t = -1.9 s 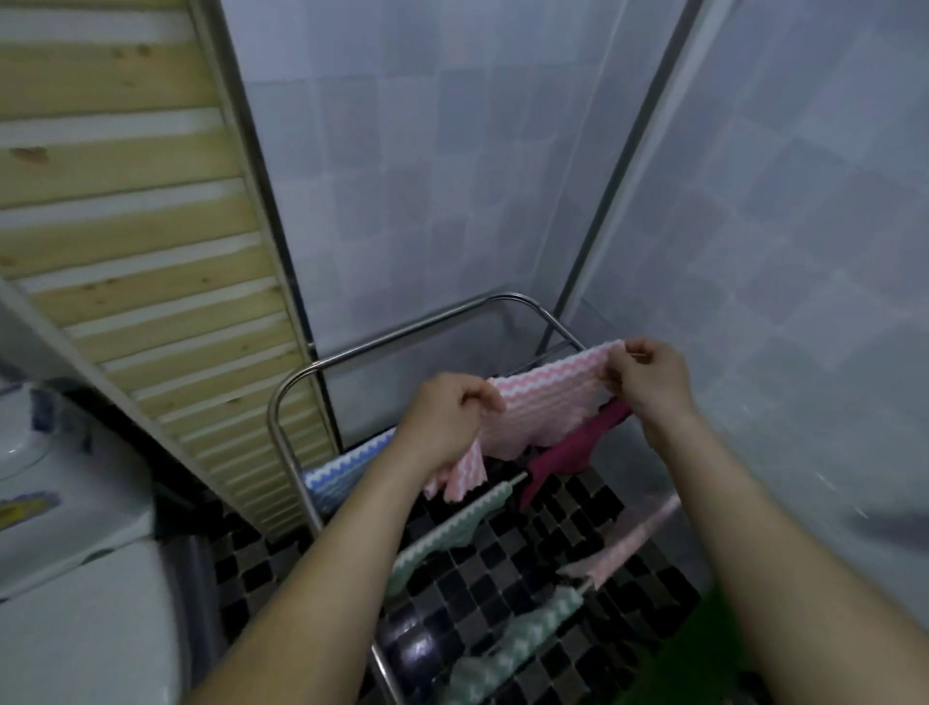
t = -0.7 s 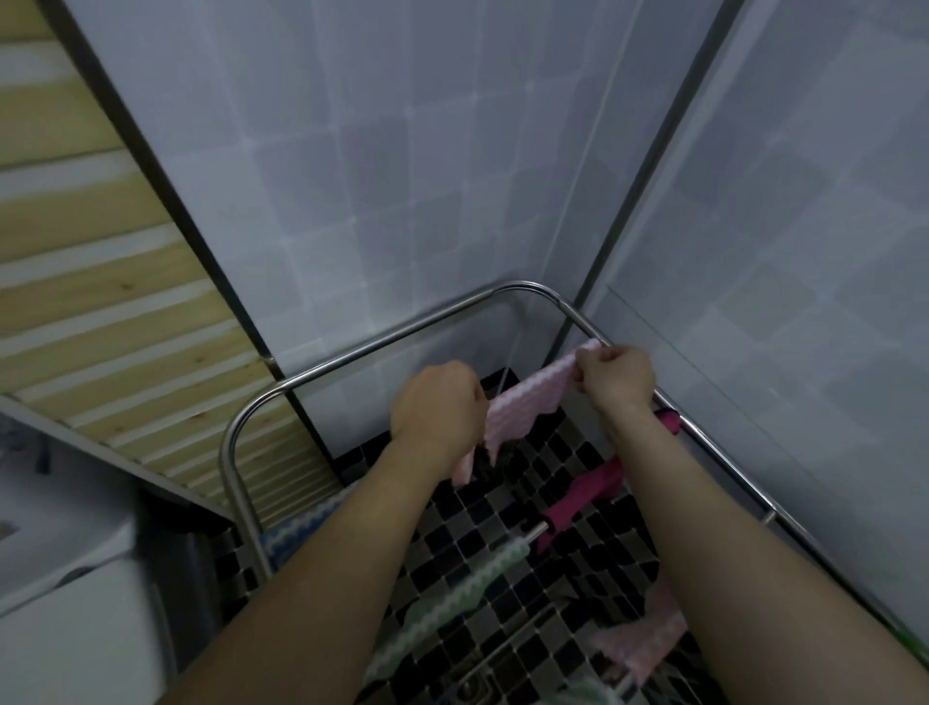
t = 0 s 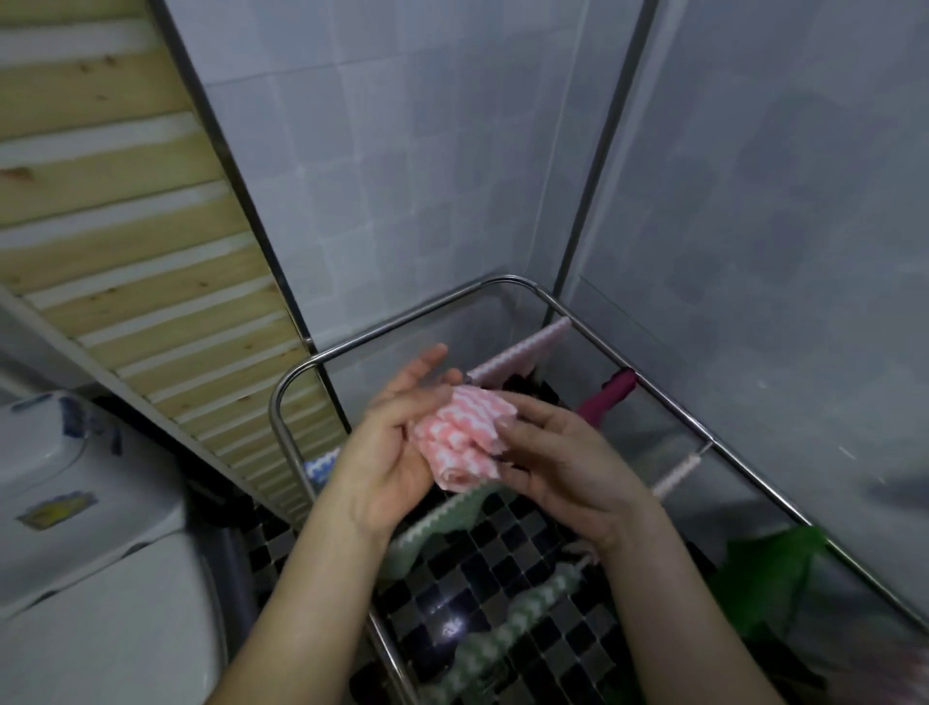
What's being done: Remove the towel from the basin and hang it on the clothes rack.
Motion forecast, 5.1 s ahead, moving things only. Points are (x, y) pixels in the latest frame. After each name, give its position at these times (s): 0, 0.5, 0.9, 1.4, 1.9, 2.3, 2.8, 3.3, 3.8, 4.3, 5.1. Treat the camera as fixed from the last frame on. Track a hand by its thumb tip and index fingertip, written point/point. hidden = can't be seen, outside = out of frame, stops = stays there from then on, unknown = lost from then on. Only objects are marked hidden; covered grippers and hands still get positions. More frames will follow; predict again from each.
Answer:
pink and white zigzag towel: (462, 435) (527, 544) (631, 618) outside outside outside hidden outside outside outside outside
left hand: (454, 397)/(454, 353) (557, 528)/(590, 554) outside outside unknown
right hand: (492, 426)/(472, 399) (628, 523)/(619, 557) outside outside unknown

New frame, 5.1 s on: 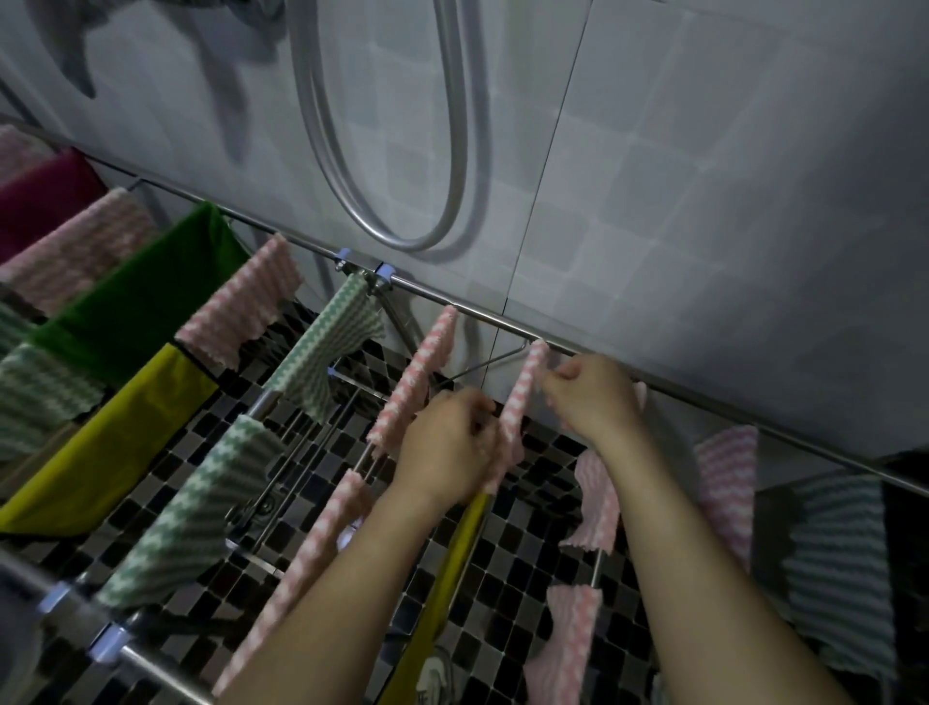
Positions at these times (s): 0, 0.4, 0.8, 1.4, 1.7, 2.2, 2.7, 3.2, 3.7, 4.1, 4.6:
pink and white zigzag towel: (517, 407) (504, 432) (518, 413) stops
left hand: (497, 423)/(493, 402) (492, 503)/(490, 469) outside/(402, 672) outside outside unknown
right hand: (534, 353)/(546, 399) (508, 402)/(507, 392) (465, 489)/(458, 479) (335, 583)/(330, 565) outside unknown

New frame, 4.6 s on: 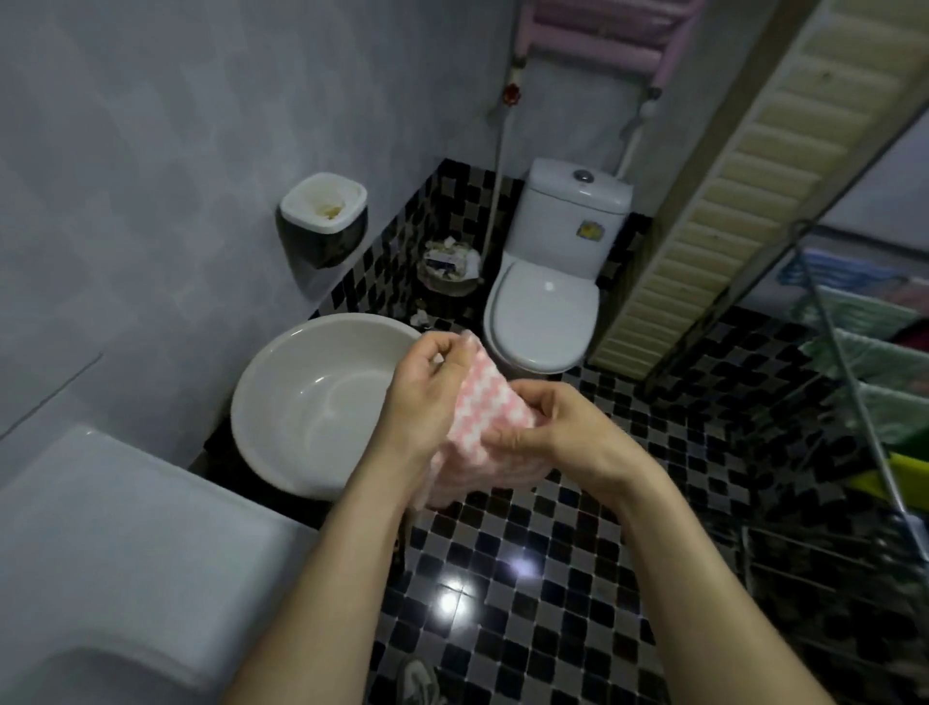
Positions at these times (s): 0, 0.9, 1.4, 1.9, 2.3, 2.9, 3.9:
pink and white zigzag towel: (479, 424) outside outside hidden outside hidden outside
left hand: (479, 334)/(480, 349) outside outside unknown
right hand: (481, 435)/(478, 412) outside outside unknown

